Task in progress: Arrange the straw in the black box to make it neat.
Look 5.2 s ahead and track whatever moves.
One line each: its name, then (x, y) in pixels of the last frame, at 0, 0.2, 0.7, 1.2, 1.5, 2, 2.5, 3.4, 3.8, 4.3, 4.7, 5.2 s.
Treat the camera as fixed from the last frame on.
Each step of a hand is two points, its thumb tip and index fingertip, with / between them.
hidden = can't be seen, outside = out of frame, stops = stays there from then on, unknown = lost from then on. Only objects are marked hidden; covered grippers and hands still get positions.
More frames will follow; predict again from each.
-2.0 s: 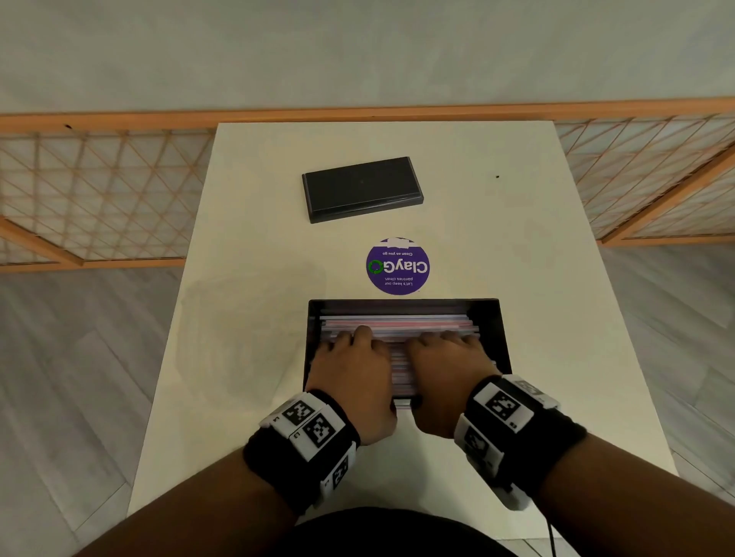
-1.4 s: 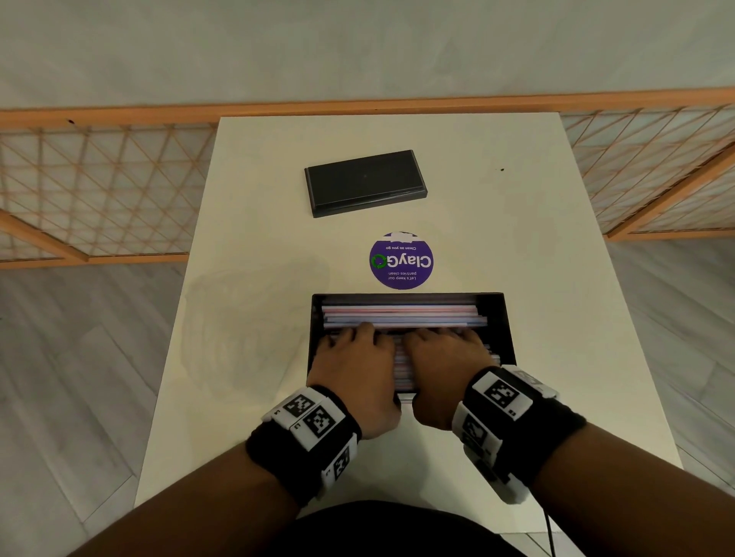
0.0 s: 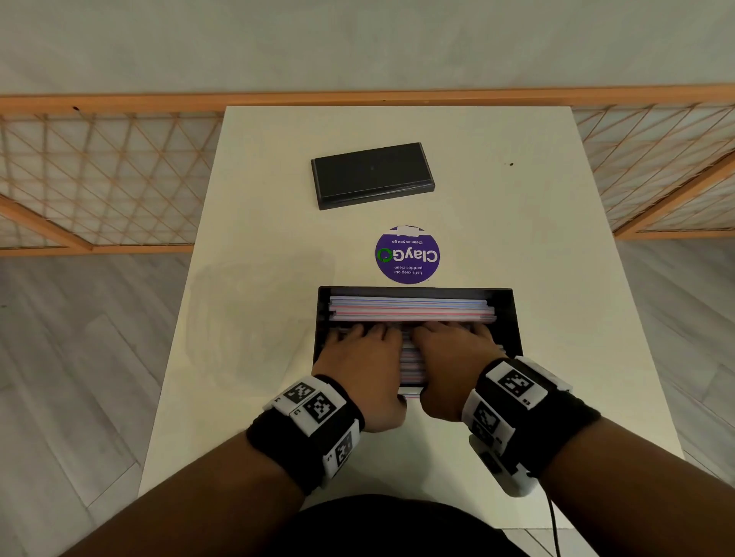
left hand: (405, 394)/(396, 344) (405, 393)/(395, 346) (397, 391)/(392, 342) (396, 381)/(390, 346) (396, 382)/(386, 346) (396, 380)/(393, 333) (396, 381)/(389, 352) (392, 385)/(383, 351) (398, 390)/(390, 342) (397, 389)/(392, 353) (394, 386)/(385, 354) (394, 383)/(388, 353)
right hand: (420, 389)/(408, 336) (417, 388)/(408, 336) (428, 389)/(415, 345) (427, 384)/(417, 344) (425, 386)/(419, 346) (427, 386)/(421, 342) (426, 385)/(421, 359) (434, 385)/(430, 344) (429, 390)/(417, 351) (431, 389)/(419, 362) stops

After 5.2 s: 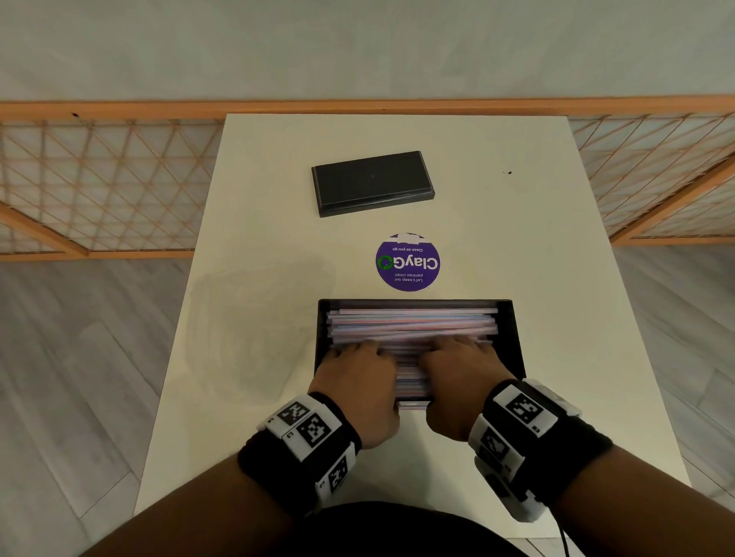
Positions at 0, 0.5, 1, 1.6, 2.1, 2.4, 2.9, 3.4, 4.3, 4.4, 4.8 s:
left hand: (397, 392)/(390, 361) (400, 397)/(404, 368) (393, 393)/(389, 369) (394, 404)/(396, 372) (389, 402)/(383, 371) (386, 397)/(382, 366) (385, 396)/(390, 362) (387, 400)/(387, 381) (385, 399)/(384, 377) (384, 401)/(382, 378) (400, 401)/(405, 376)

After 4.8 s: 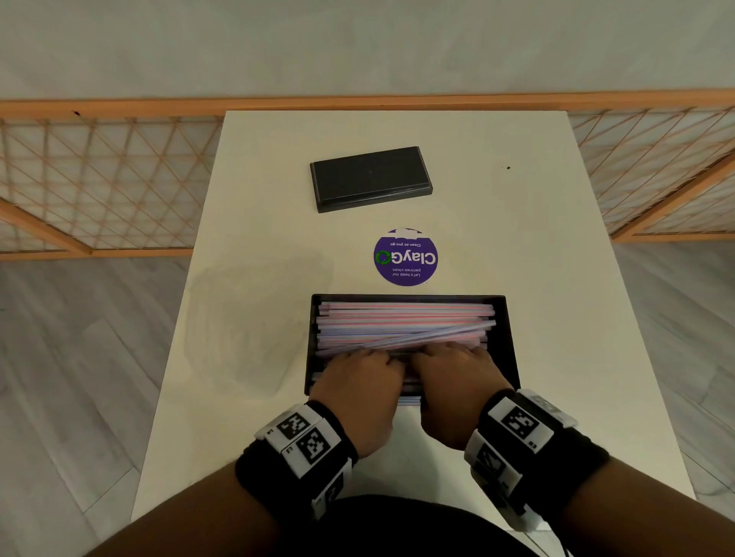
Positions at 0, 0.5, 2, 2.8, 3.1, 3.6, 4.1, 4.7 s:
black straw dispenser box: (412, 345) (412, 345) (412, 345) (413, 333) (419, 327) stops
left hand: (395, 393)/(401, 369) (386, 395)/(384, 372) (379, 389)/(377, 389) (395, 385)/(371, 279) (387, 327)/(391, 287) (381, 323)/(378, 296) (366, 304)/(375, 306) (370, 308)/(374, 313)
right hand: (423, 399)/(410, 372) (426, 399)/(423, 386) (424, 397)/(419, 391) (389, 397)/(395, 326) (419, 411)/(422, 399) (425, 447)/(423, 396) (425, 401)/(424, 395) (426, 402)/(425, 408)

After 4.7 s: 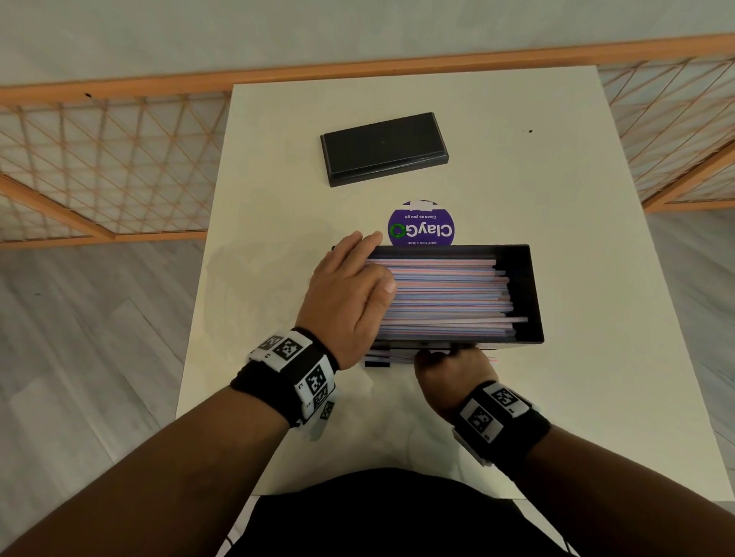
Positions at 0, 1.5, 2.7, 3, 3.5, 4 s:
black straw dispenser box: (435, 294) (434, 293) (435, 294) (433, 295) (425, 245) (433, 277)
bunch of pink and blue straws: (428, 299) (428, 297) (422, 294) (422, 296) (425, 251) (424, 281)
left hand: (385, 278)/(389, 284) (358, 263)/(379, 276) (324, 250)/(346, 238) (321, 249)/(341, 251) (307, 217)/(359, 234) (337, 223)/(364, 248)
right hand: (444, 374)/(442, 379) (453, 378)/(451, 376) (401, 366)/(415, 329) (514, 289)/(549, 262) (540, 219)/(551, 238) (521, 280)/(518, 272)

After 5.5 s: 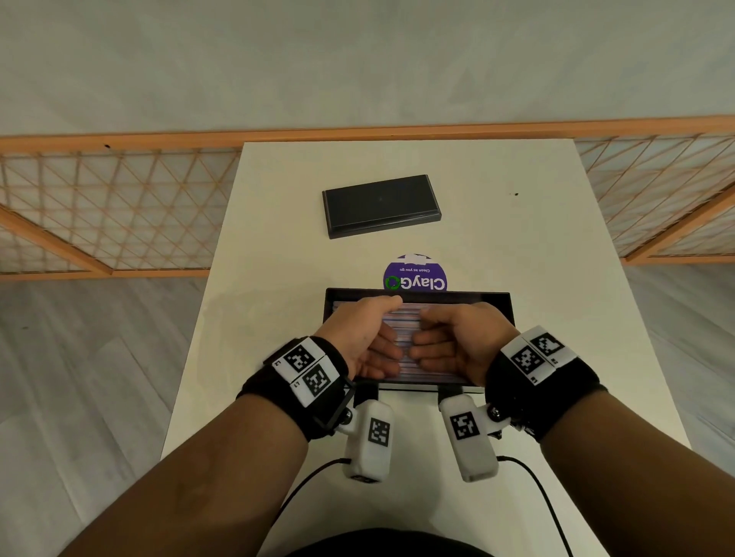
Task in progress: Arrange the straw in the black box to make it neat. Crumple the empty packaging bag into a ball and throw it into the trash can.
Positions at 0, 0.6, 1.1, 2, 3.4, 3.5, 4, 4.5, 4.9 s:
bunch of pink and blue straws: (408, 340) (407, 339) (408, 341) (440, 348) stops
clear plastic packaging bag: (260, 333) (260, 333) (260, 333) (260, 333) (434, 238) (452, 224) (451, 241) (513, 332) (283, 361)
left hand: (402, 297)/(401, 338) (403, 294)/(405, 346) (410, 298)/(408, 358) (262, 267)/(256, 257) (427, 268)/(399, 215) (427, 297)/(433, 216) (431, 271)/(410, 264) (504, 332)/(479, 272) (366, 353)/(319, 264)
right hand: (418, 314)/(417, 329) (422, 299)/(414, 304) (423, 296)/(412, 302) (441, 267)/(437, 284) (446, 243)/(469, 267) (457, 225)/(483, 260) (445, 247)/(469, 202) (468, 286)/(445, 310) (307, 350)/(318, 364)

